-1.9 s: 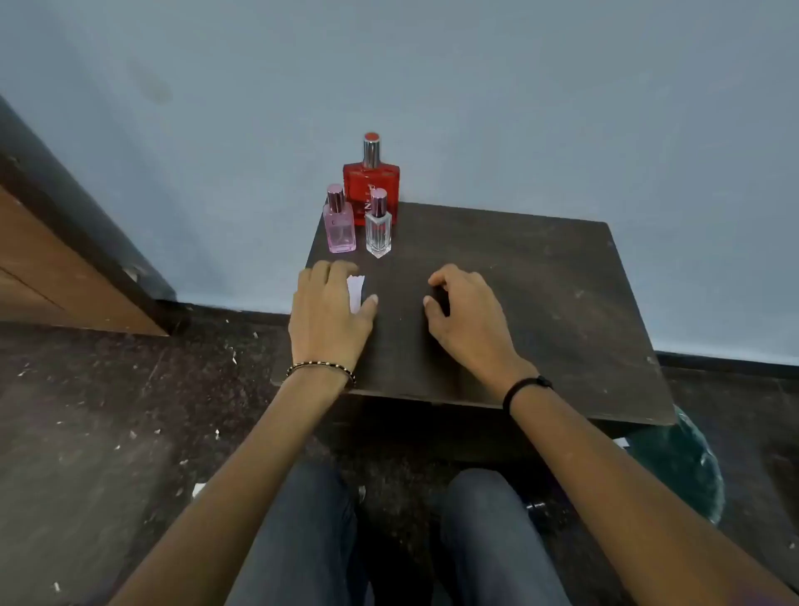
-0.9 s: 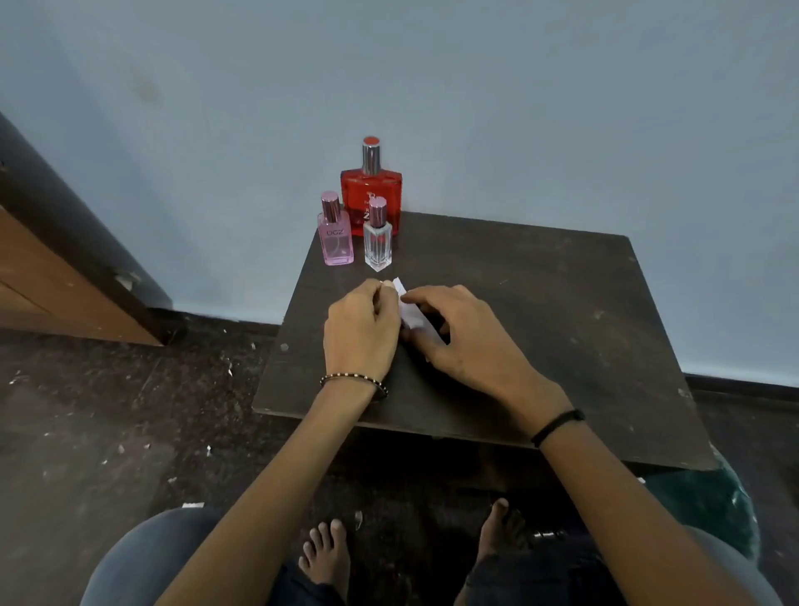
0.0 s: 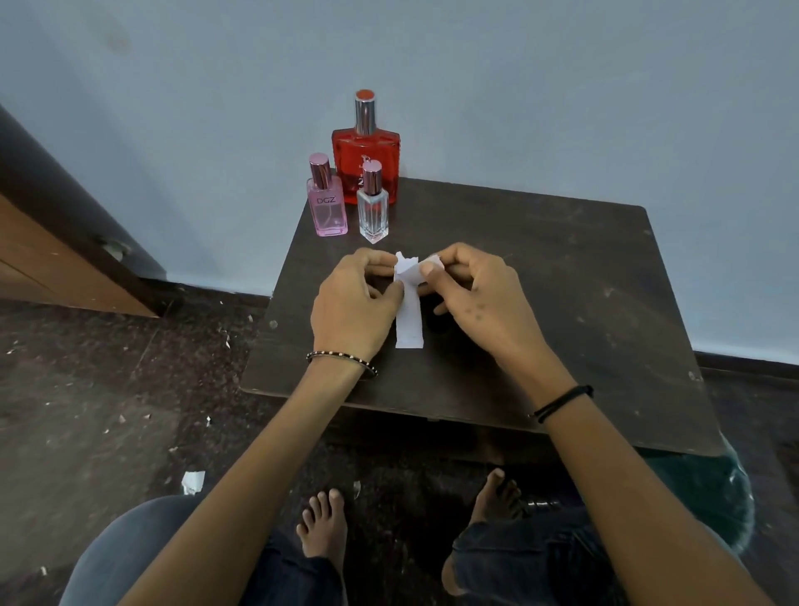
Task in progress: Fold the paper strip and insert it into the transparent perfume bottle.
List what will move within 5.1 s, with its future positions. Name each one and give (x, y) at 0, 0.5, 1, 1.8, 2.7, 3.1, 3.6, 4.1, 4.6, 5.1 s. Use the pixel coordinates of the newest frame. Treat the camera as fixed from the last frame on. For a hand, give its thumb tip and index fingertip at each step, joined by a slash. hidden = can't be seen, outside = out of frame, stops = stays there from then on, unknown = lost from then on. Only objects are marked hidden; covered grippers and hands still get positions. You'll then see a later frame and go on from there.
clear glass perfume bottle: (373, 215) (373, 215) (373, 215) (373, 215) (484, 228) (480, 266) (510, 275) (518, 272) (495, 261) (486, 280)
metallic pink bottle cap: (372, 176) (372, 176) (372, 176) (372, 176) (503, 169) (471, 230) (437, 222) (444, 224) (445, 230) (454, 240)
stack of white paper strips: (408, 306) (411, 303) (414, 286) (408, 314) stops
white paper strip with jagged end: (421, 266) (434, 258) (467, 241) (395, 231) (411, 245) (450, 211) (445, 235) (455, 238) (454, 241) (463, 256)
left hand: (399, 280)/(396, 260) (411, 273)/(410, 265) (402, 275)/(405, 267) (390, 238)/(405, 260) (401, 251)/(416, 238) (467, 210)/(476, 241) (441, 202)/(452, 220) (445, 211)/(458, 218) (444, 214)/(457, 219) (458, 225)/(470, 243)
right hand: (429, 262)/(425, 267) (447, 247)/(447, 255) (488, 232)/(484, 242) (437, 212)/(430, 203) (470, 200)/(469, 207) (461, 266)/(454, 266) (509, 241)/(465, 235) (523, 237)/(469, 222) (473, 261)/(479, 215) (468, 269)/(470, 232)

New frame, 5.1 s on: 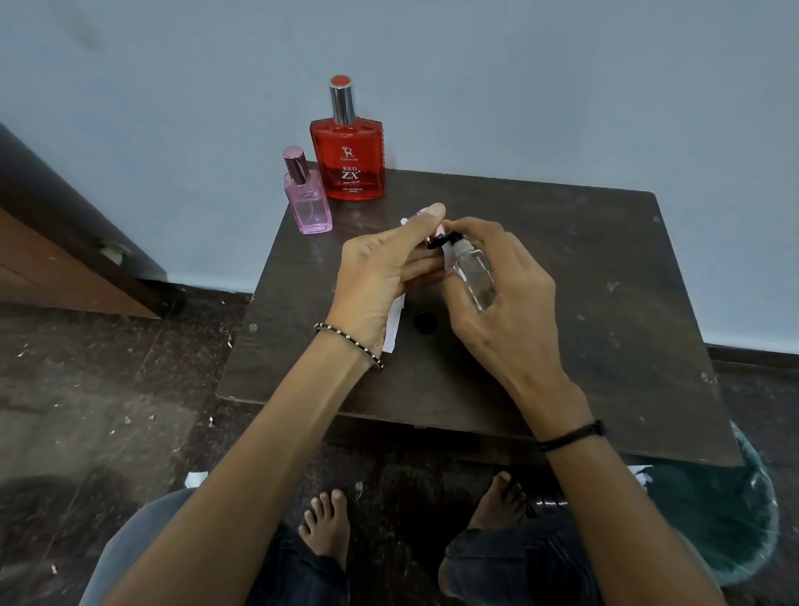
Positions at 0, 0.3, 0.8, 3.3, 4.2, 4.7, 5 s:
clear glass perfume bottle: (474, 277) (468, 282) (482, 273) (463, 265) (505, 206) (469, 203) (458, 204)
metallic pink bottle cap: (436, 235) (435, 239) (432, 234) (439, 210) (515, 142) (482, 159) (467, 168)
white paper strip with jagged end: (447, 252) (448, 257) (451, 244) (418, 210) (461, 235) (459, 248) (459, 251)
left hand: (441, 218)/(454, 238) (443, 222)/(454, 240) (436, 215)/(450, 235) (368, 464)/(363, 449) (461, 248)/(446, 221) (456, 248)/(455, 242) (453, 243)/(454, 240)
right hand: (455, 266)/(456, 226) (447, 272)/(451, 229) (457, 258)/(465, 222) (457, 254)/(462, 234) (507, 194)/(509, 180) (470, 202)/(478, 181) (459, 207)/(467, 182)

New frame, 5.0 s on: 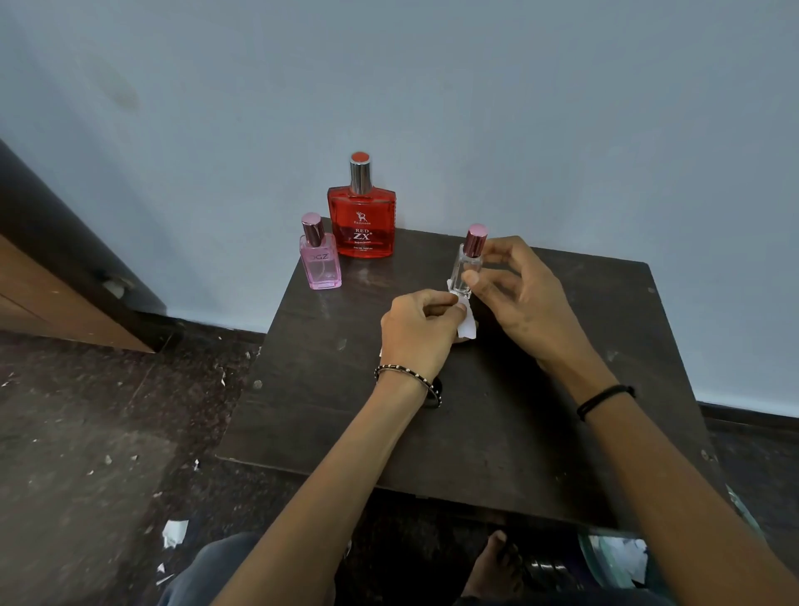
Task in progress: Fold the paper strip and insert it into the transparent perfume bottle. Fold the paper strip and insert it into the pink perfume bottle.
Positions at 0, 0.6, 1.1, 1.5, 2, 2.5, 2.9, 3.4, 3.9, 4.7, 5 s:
stack of white paper strips: (401, 402) (401, 402) (380, 373) (362, 380) (363, 404) (366, 397) (365, 401) (370, 399) (370, 391) stops
short white paper strip: hidden hidden hidden hidden hidden hidden hidden hidden (377, 345) (372, 316) (356, 319)
left hand: (458, 306)/(459, 303) (422, 292)/(433, 301) (398, 315)/(398, 306) (357, 323)/(374, 323) (362, 320)/(379, 326) (362, 331)/(375, 325) (349, 354)/(373, 326) (352, 365)/(369, 326) (377, 363)/(367, 352) (361, 291)/(374, 326) (355, 306)/(362, 314)
right hand: (466, 274)/(474, 251) (488, 307)/(502, 279) (378, 397)/(393, 342) (368, 385)/(376, 345) (365, 378)/(371, 342) (370, 385)/(377, 355) (363, 379)/(373, 362) (373, 357)/(377, 356) (392, 336)/(395, 341) (387, 326)/(386, 318) (383, 326)/(373, 306)

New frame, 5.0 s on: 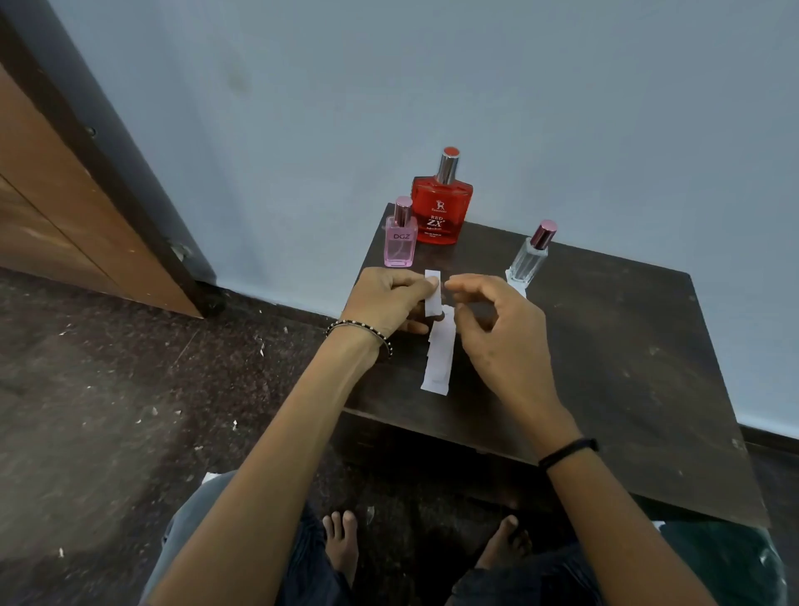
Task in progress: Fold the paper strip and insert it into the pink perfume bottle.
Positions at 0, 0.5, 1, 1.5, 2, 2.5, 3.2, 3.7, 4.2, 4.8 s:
pink glass perfume bottle: (399, 244) (400, 244) (471, 266) (509, 331) (517, 327) (552, 331) (524, 332) (515, 331) (553, 327) (527, 319)
metallic pink bottle cap: (403, 210) (404, 213) (488, 227) (500, 278) (499, 275) (489, 270) (502, 279) (506, 285) (486, 271) (505, 277)
short white paper strip: (433, 294) (420, 303) (422, 291) (480, 297) (480, 299) (486, 288) (503, 297) (505, 306) (495, 286) (498, 288)
left hand: (434, 282)/(438, 289) (419, 282)/(426, 287) (417, 279)/(419, 275) (476, 274)/(492, 269) (505, 259)/(503, 279) (492, 247)/(496, 267) (505, 260)/(508, 276) (512, 267)/(517, 290) (490, 249)/(493, 268) (503, 265)/(505, 278)
right hand: (460, 301)/(452, 283) (395, 251)/(412, 216) (471, 263)/(488, 243) (514, 305)/(499, 297) (510, 309)/(508, 299) (536, 314)/(516, 272) (500, 313)/(515, 279) (486, 319)/(513, 281) (530, 313)/(546, 302) (527, 307)/(531, 292)

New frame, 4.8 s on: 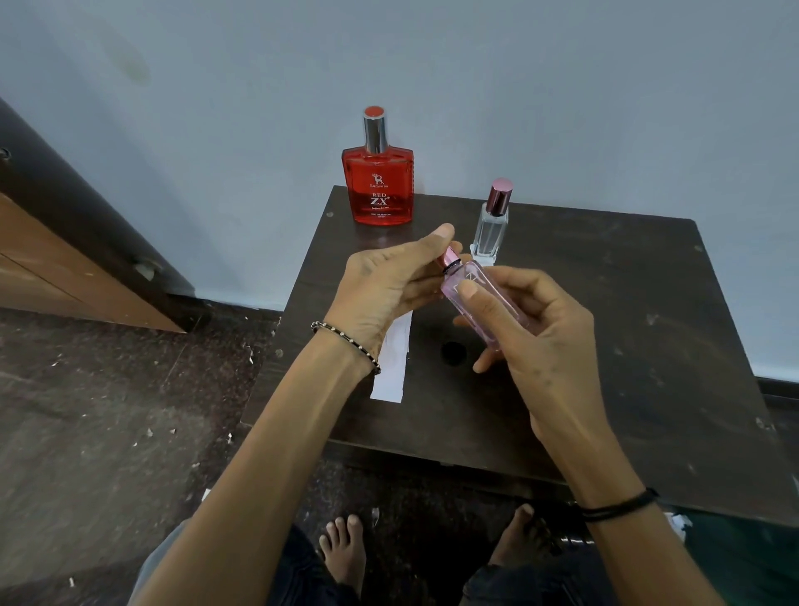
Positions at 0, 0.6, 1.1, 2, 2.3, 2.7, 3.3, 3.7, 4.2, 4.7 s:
pink glass perfume bottle: (481, 304) (502, 295) (526, 288) (625, 228) (595, 223) (575, 235) (580, 235) (572, 238) stops
metallic pink bottle cap: (448, 256) (466, 245) (505, 228) (652, 173) (617, 176) (591, 197) (596, 197) (587, 201) stops
short white paper strip: (446, 269) (449, 271) (462, 267) (574, 280) (573, 275) (579, 279) (570, 279) (571, 279) (568, 276) (562, 282)
left hand: (448, 241)/(456, 255) (434, 221)/(453, 247) (463, 255)/(450, 232) (558, 277)/(559, 268) (564, 277)/(554, 262) (561, 273)/(562, 269) (550, 283)/(564, 276) (560, 273)/(546, 266) (546, 278)/(549, 285) (553, 293)/(523, 270)
right hand: (473, 290)/(483, 269) (508, 273)/(505, 268) (531, 272)/(543, 260) (616, 221)/(632, 193) (586, 218)/(601, 192) (567, 236)/(575, 209) (576, 240)/(582, 214) (570, 244)/(573, 218) (568, 254)/(572, 224) (567, 262)/(570, 229)

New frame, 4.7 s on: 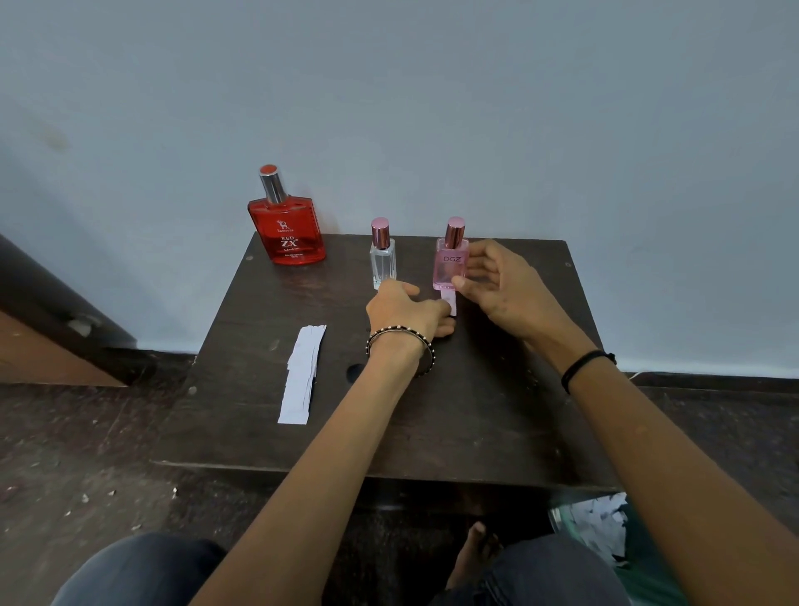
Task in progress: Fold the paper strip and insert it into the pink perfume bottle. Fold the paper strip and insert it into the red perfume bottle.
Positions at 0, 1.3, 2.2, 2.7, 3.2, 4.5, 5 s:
large red perfume bottle: (286, 227) (286, 227) (286, 227) (286, 227) (286, 227) (285, 227) (278, 301)
stack of white paper strips: (302, 374) (288, 382) stops
white paper strip: hidden hidden hidden (304, 332) (317, 308) (264, 294) (267, 299)
left hand: (447, 311)/(420, 294) (269, 319)/(287, 305) (284, 333)/(301, 316) (294, 347)/(290, 342) (297, 344)/(294, 342) (255, 277)/(264, 285) (252, 271)/(262, 270)
right hand: (454, 284)/(455, 256) (262, 406)/(277, 333) (312, 360)/(311, 357) (317, 329)/(318, 328) (336, 304)/(337, 308) (260, 243)/(301, 195) (242, 301)/(287, 249)

